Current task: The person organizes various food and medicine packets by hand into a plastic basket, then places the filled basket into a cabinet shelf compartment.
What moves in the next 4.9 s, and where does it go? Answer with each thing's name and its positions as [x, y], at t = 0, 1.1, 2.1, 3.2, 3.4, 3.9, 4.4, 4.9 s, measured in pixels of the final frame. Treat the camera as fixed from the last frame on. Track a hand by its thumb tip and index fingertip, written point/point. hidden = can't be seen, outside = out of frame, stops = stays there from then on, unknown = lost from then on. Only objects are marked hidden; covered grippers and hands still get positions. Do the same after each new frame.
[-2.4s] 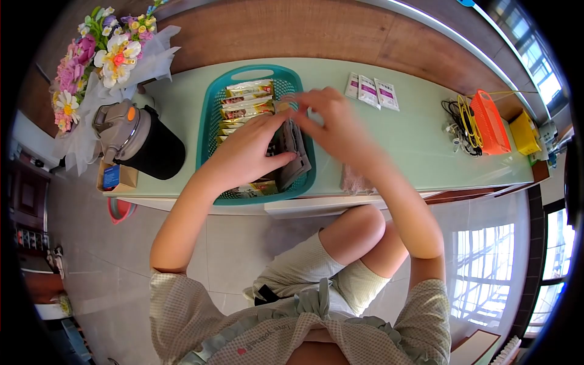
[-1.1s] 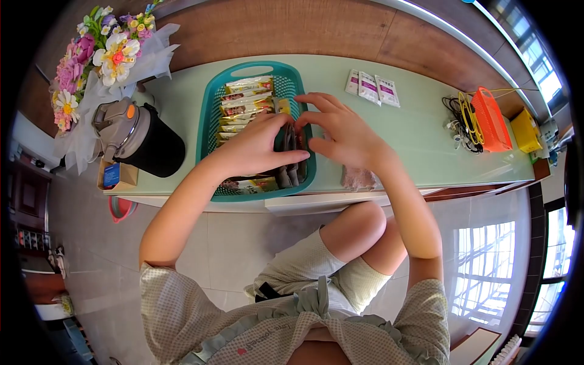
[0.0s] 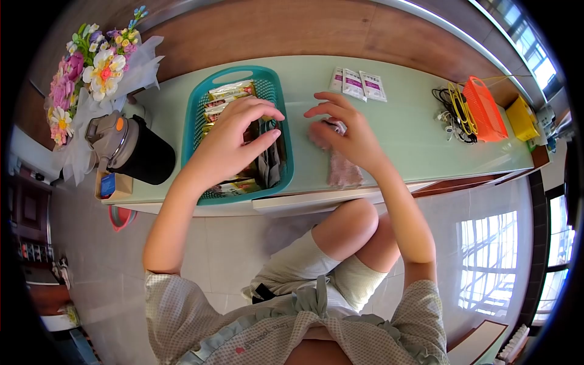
white and purple medicine packet: [373, 87] [373, 87] [368, 100] [347, 134] [337, 128] [312, 123] [290, 126] [273, 139]
left hand: [274, 135]/[279, 121] [380, 108]/[369, 93] [364, 102]/[358, 90] [275, 119]/[280, 88] [271, 125]/[273, 89] [279, 147]/[291, 106] [272, 143]/[281, 110] [267, 133]/[276, 100]
right hand: [318, 127]/[310, 115] [381, 108]/[382, 96] [371, 118]/[374, 100] [361, 134]/[358, 108] [350, 125]/[348, 96] [324, 114]/[316, 85] [293, 124]/[279, 98] [276, 137]/[264, 111]

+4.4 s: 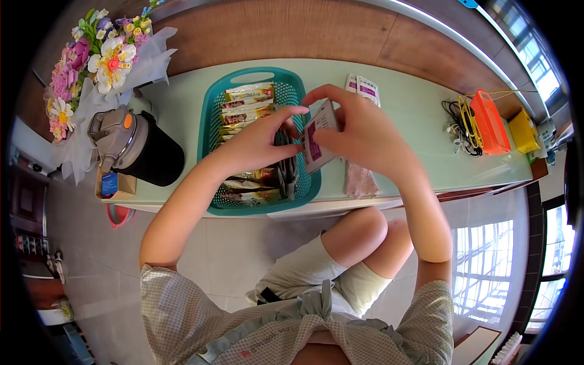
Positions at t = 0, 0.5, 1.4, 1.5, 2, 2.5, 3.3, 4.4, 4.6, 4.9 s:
white and purple medicine packet: [320, 137] [297, 148] [302, 151] [302, 152] [297, 159] [289, 156] [293, 157] [296, 163] [298, 164] [303, 162]
left hand: [297, 152]/[307, 118] [291, 141]/[302, 107] [289, 141]/[293, 107] [293, 141]/[293, 107] [294, 141]/[290, 121] [278, 130]/[283, 130] [271, 146]/[277, 141] [276, 149]/[295, 130] [281, 150]/[302, 131] [270, 148]/[298, 136]
right hand: [327, 136]/[312, 107] [302, 146]/[289, 117] [310, 140]/[293, 110] [313, 139]/[294, 109] [310, 140]/[288, 114] [300, 161]/[295, 136] [306, 152]/[288, 136] [310, 162]/[292, 141] [312, 164]/[299, 146] [311, 165]/[304, 149]

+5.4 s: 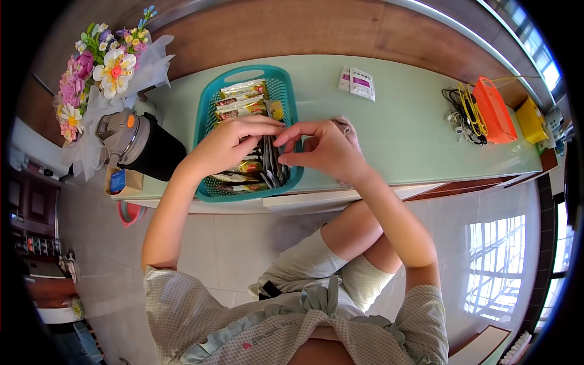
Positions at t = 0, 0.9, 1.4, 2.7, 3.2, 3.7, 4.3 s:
white and purple medicine packet: [361, 83] [361, 83] [361, 83] [363, 82] [368, 83] [356, 102] [290, 88]
left hand: [252, 142]/[276, 133] [282, 141]/[282, 131] [319, 152]/[327, 113] [370, 103]/[354, 83] [391, 117]/[384, 91] [406, 159]/[417, 119] [269, 114]/[277, 85]
right hand: [283, 162]/[276, 147] [294, 146]/[291, 137] [324, 141]/[317, 124] [366, 106]/[369, 85] [377, 107]/[378, 93] [382, 104]/[374, 99] [305, 84]/[306, 68]

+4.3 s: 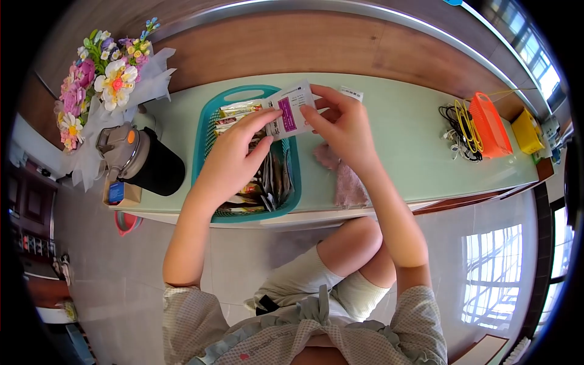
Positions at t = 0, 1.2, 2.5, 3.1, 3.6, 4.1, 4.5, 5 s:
white and purple medicine packet: [350, 94] [350, 94] [350, 94] [350, 94] [349, 100] [353, 106] [377, 131] [396, 151]
left hand: [269, 139]/[278, 109] [275, 142]/[278, 130] [370, 199]/[367, 151] [380, 143]/[365, 110] [356, 139]/[342, 112] [351, 134]/[338, 109] [367, 136]/[366, 126] [384, 156]/[380, 150]
right hand: [304, 110]/[306, 92] [283, 128]/[272, 108] [350, 153]/[342, 137] [362, 129]/[364, 114] [346, 116]/[353, 93] [354, 118]/[355, 107] [384, 134]/[382, 128] [402, 144]/[401, 139]

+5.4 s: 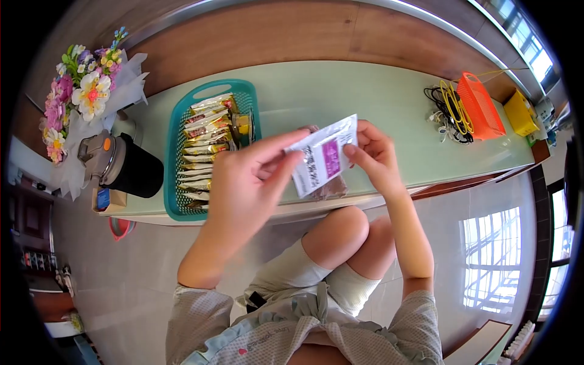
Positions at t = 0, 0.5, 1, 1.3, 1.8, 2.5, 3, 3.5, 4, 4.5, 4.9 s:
teal plastic basket: [213, 151] [213, 151] [213, 151] [213, 151] [213, 151] [213, 151] [213, 151] [217, 150] [292, 159] [435, 210] [477, 252]
white and purple medicine packet: [324, 156] [235, 110] [234, 117] [234, 119] hidden hidden hidden hidden hidden hidden hidden
left hand: [301, 156]/[306, 133] [207, 114]/[215, 99] [226, 123]/[231, 123] [225, 125]/[231, 128] [225, 130]/[234, 130] [230, 142]/[236, 131] [176, 169]/[146, 140] [186, 203]/[179, 178] [236, 215]/[225, 174] [390, 243]/[389, 196] unknown
right hand: [343, 148]/[337, 125] [256, 103]/[255, 71] [243, 113]/[232, 92] [236, 115]/[231, 98] [231, 124]/[218, 111] [245, 133]/[243, 123] [254, 183]/[263, 146] [252, 194]/[262, 147] [322, 227]/[349, 173] [426, 276]/[453, 242] [458, 301]/[475, 282]

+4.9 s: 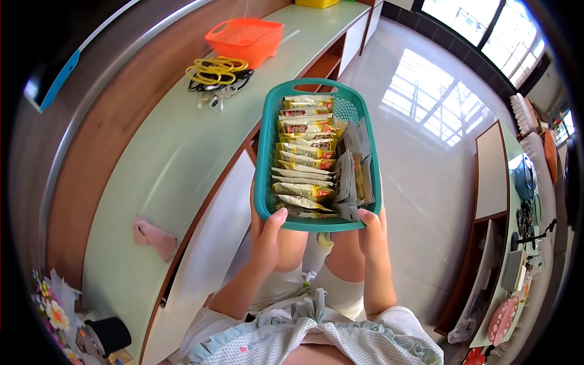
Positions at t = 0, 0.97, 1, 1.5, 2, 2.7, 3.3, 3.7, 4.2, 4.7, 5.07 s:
teal plastic basket: [318, 155] [405, 90] [407, 90] [397, 59] [418, 52] [428, 37] [444, 34] [426, 14] [425, 15] [408, 3] outside
right hand: [356, 215]/[365, 173] [428, 129]/[429, 114] [431, 128]/[431, 113] [420, 87]/[421, 75] [435, 77]/[436, 69] [442, 53]/[442, 50] [454, 47]/[453, 47] [439, 25]/[437, 25] [438, 27]/[435, 26] [424, 11]/[419, 9] [414, 2]/[409, 1]

